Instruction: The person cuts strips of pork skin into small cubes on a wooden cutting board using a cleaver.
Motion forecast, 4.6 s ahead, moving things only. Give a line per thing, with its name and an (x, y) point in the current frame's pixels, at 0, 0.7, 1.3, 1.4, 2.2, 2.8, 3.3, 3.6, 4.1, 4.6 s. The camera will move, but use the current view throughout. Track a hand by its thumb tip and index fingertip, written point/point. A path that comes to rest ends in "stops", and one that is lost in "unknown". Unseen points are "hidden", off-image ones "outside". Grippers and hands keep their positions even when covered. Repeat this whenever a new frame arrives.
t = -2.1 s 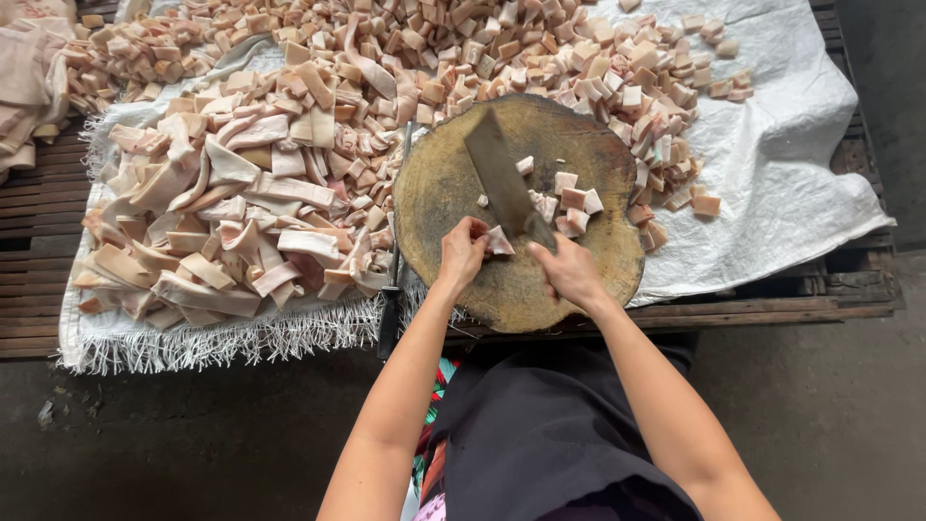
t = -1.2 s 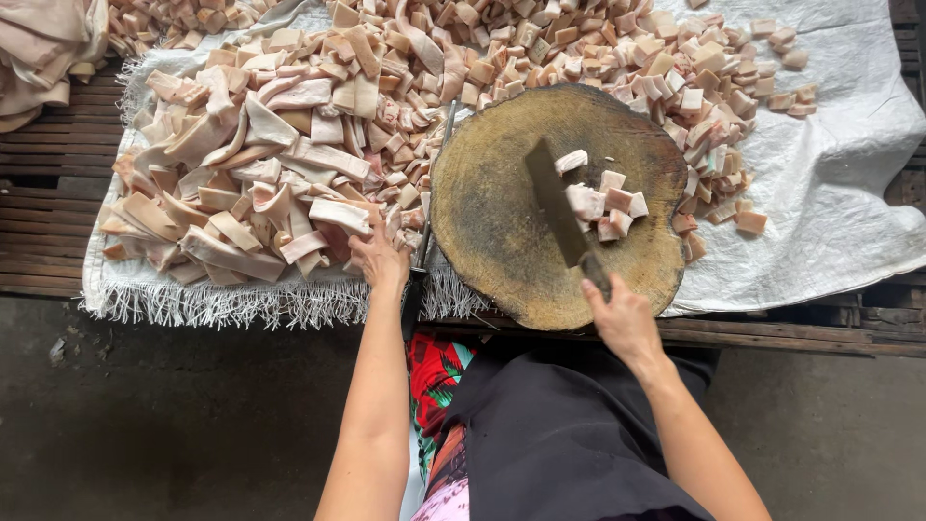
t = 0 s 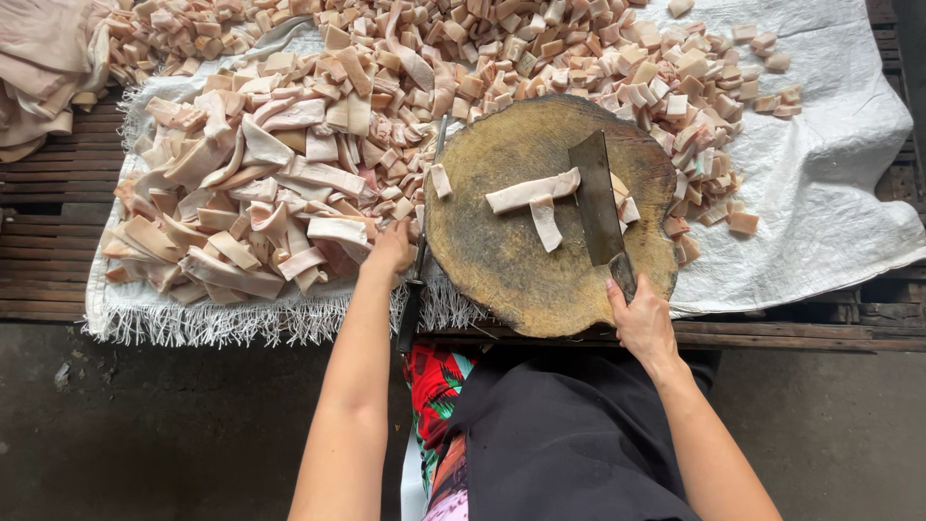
curled pinkish pork skin strip: hidden hidden hidden hidden hidden hidden hidden hidden outside (507, 194)
small tan pork skin piece: hidden hidden hidden (467, 141) (519, 159) stops
left hand: (406, 248)/(405, 214) (387, 222)/(394, 218) (434, 162)/(424, 141) (426, 161)/(409, 136) (418, 225)/(392, 185) (412, 145)/(405, 112) (446, 87)/(428, 75) (449, 98)/(421, 78) (424, 35)/(427, 20) (482, 245)/(485, 229)

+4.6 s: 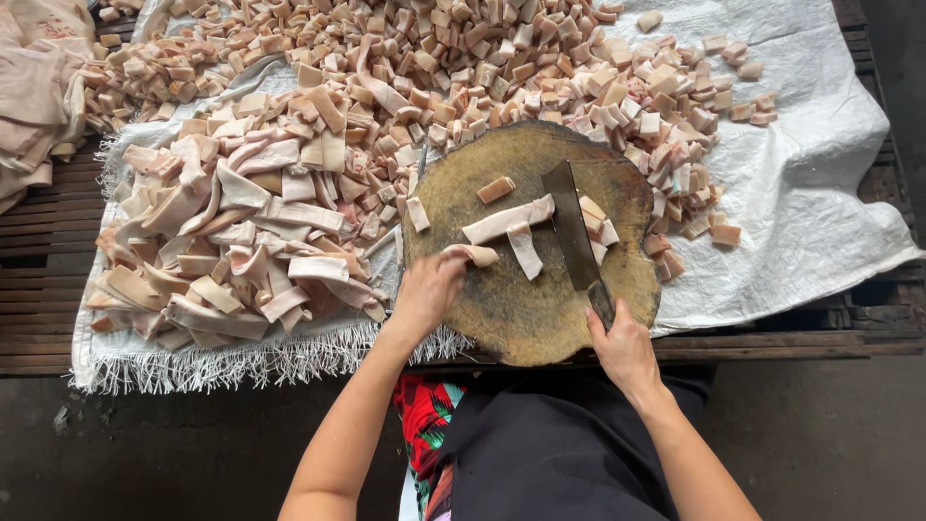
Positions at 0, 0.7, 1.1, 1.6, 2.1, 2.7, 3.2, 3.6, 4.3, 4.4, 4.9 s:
cleaver: (572, 232) (578, 242) (587, 231) (583, 230) (585, 232) (583, 233) (544, 200) (558, 174) (548, 209) (531, 232) (569, 233)
long pale pork skin strip: (508, 220) (508, 220) (508, 220) (508, 220) (469, 221) (443, 229) (443, 229) (443, 229) (443, 229) (448, 225) (409, 234)
curled pinkish pork skin strip: (469, 255) (478, 280) (478, 280) (478, 280) (478, 280) (478, 280) (478, 280) (478, 280) (478, 280) (478, 280) (486, 280)
small tan pork skin piece: (495, 190) (495, 190) (511, 189) (537, 187) (542, 193) (542, 193) (542, 193) (542, 193) (542, 193) (542, 193) hidden
left hand: (459, 284)/(462, 267) (467, 211)/(436, 182) (496, 167)/(488, 144) (504, 202)/(495, 165) (447, 233)/(436, 220) (507, 244)/(504, 234) (514, 244)/(509, 239) (512, 243)/(507, 238) (451, 226)/(442, 199) (434, 235)/(424, 210) (474, 257)/(480, 246)
right hand: (589, 310)/(608, 306) (604, 318)/(624, 317) (600, 312)/(622, 312) (597, 310)/(618, 315) (599, 311)/(619, 313) (600, 314)/(617, 317) (566, 289)/(583, 271) (579, 287)/(594, 284) (577, 310)/(591, 313) (565, 323)/(580, 325) (589, 309)/(607, 309)

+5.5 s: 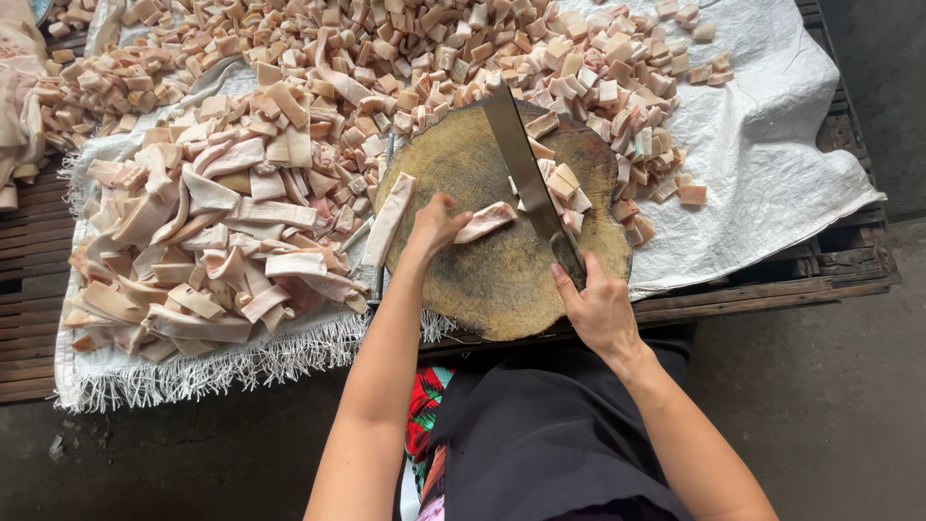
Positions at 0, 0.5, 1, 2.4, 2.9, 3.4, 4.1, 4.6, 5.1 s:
cleaver: (522, 166) (494, 199) (492, 208) (479, 208) (483, 260) (531, 220) (485, 203) (491, 151) (496, 156)
long pale pork skin strip: (388, 219) (388, 219) (388, 219) (388, 219) (387, 221) (465, 196) (468, 242) stops
curled pinkish pork skin strip: (483, 221) (456, 236) (474, 239) (470, 244) hidden hidden hidden hidden hidden
left hand: (470, 215)/(448, 208) (441, 236)/(436, 228) (459, 238)/(458, 233) (471, 240)/(466, 232) (391, 246)/(365, 232) (444, 223)/(445, 215) (435, 256)/(429, 248) (444, 252)/(438, 244) (452, 252)/(446, 245)
right hand: (555, 270)/(571, 263) (532, 269)/(548, 274) (520, 277)/(545, 274) (517, 281)/(536, 290) (530, 327)/(550, 324) (562, 293)/(582, 284) (515, 271)/(536, 265) (523, 264)/(537, 257) (532, 265)/(544, 259)

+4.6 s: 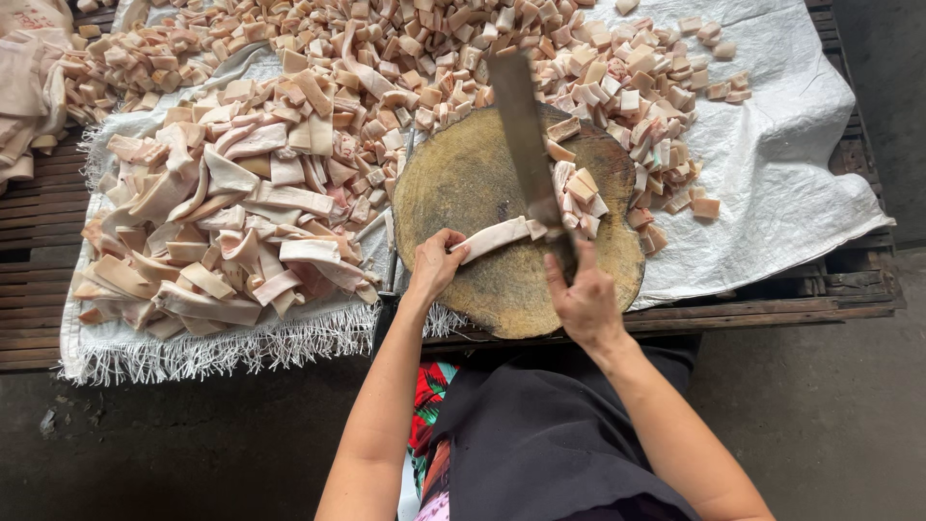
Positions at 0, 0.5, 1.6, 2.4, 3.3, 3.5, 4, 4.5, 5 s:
cleaver: (527, 148) (532, 153) (493, 211) (508, 229) (533, 208) (524, 176) (517, 209) (497, 211) (480, 185)
flat white pork skin strip: (310, 250) (310, 250) (310, 250) (304, 254) (498, 243) stops
left hand: (466, 247)/(460, 238) (474, 246)/(468, 240) (485, 246)/(477, 240) (297, 275)/(295, 241) (482, 249)/(476, 233) (478, 244)/(472, 236) (477, 243)/(473, 238) (481, 238)/(478, 233) (478, 236)/(479, 228)
right hand: (551, 262)/(563, 256) (561, 263)/(571, 258) (530, 286)/(545, 289) (552, 302)/(567, 302) (558, 281)/(574, 285) (556, 277)/(569, 270) (551, 285)/(566, 287) (532, 289)/(554, 285) (521, 283)/(537, 283)

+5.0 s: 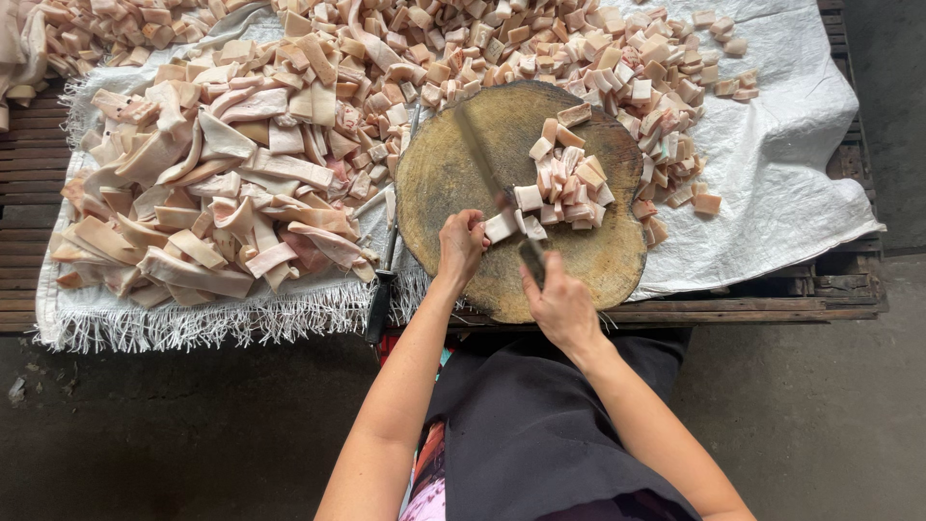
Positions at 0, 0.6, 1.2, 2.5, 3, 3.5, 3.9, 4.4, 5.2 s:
cleaver: (488, 171) (496, 199) (538, 211) (547, 208) (546, 207) (547, 205) (549, 205) (543, 209) (515, 161)
pink ridged pork skin strip: (330, 242) (330, 242) (322, 246) (502, 227) (505, 236) (498, 234) (498, 234) (489, 231) (486, 234)
left hand: (480, 224)/(481, 216) (388, 228)/(384, 219) (322, 234)/(299, 240) (491, 242)/(481, 235) (493, 238)/(480, 213) (462, 203)/(461, 205) (478, 189)/(468, 171) (460, 235)/(453, 228) (461, 235)/(456, 230)
right hand: (524, 273)/(540, 273) (538, 289)/(551, 287) (570, 283)/(588, 289) (571, 283)/(592, 284) (572, 282)/(591, 281) (573, 282)/(593, 282) (575, 284)/(593, 278) (569, 285)/(583, 285) (548, 265)/(561, 265)

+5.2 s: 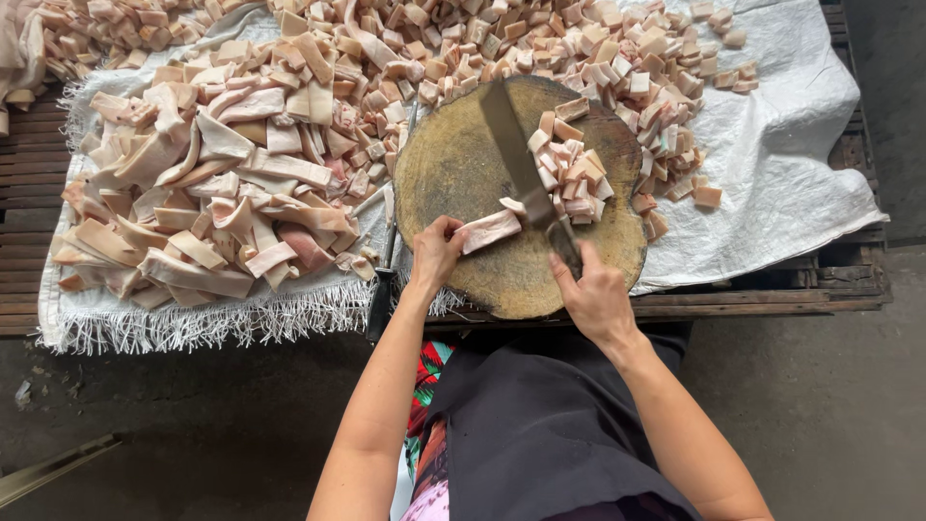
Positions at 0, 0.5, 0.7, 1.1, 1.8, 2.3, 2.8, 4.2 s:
cleaver: (518, 156) (514, 197) (533, 141) (510, 197) (498, 195) (486, 243) (546, 201) (519, 192)
narrow pale pork skin strip: hidden hidden hidden hidden hidden hidden (289, 220) (488, 234)
left hand: (464, 232)/(459, 227) (465, 230)/(460, 228) (473, 226)/(470, 224) (477, 226)/(473, 223) (480, 226)/(477, 225) (324, 215)/(309, 208) (299, 215)/(293, 224) (463, 240)/(455, 233)
right hand: (552, 260)/(565, 260) (547, 275)/(561, 269) (562, 260)/(573, 258) (542, 270)/(558, 275) (535, 271)/(549, 274) (538, 309)/(550, 298) (572, 276)/(589, 280) (551, 269)/(566, 276)

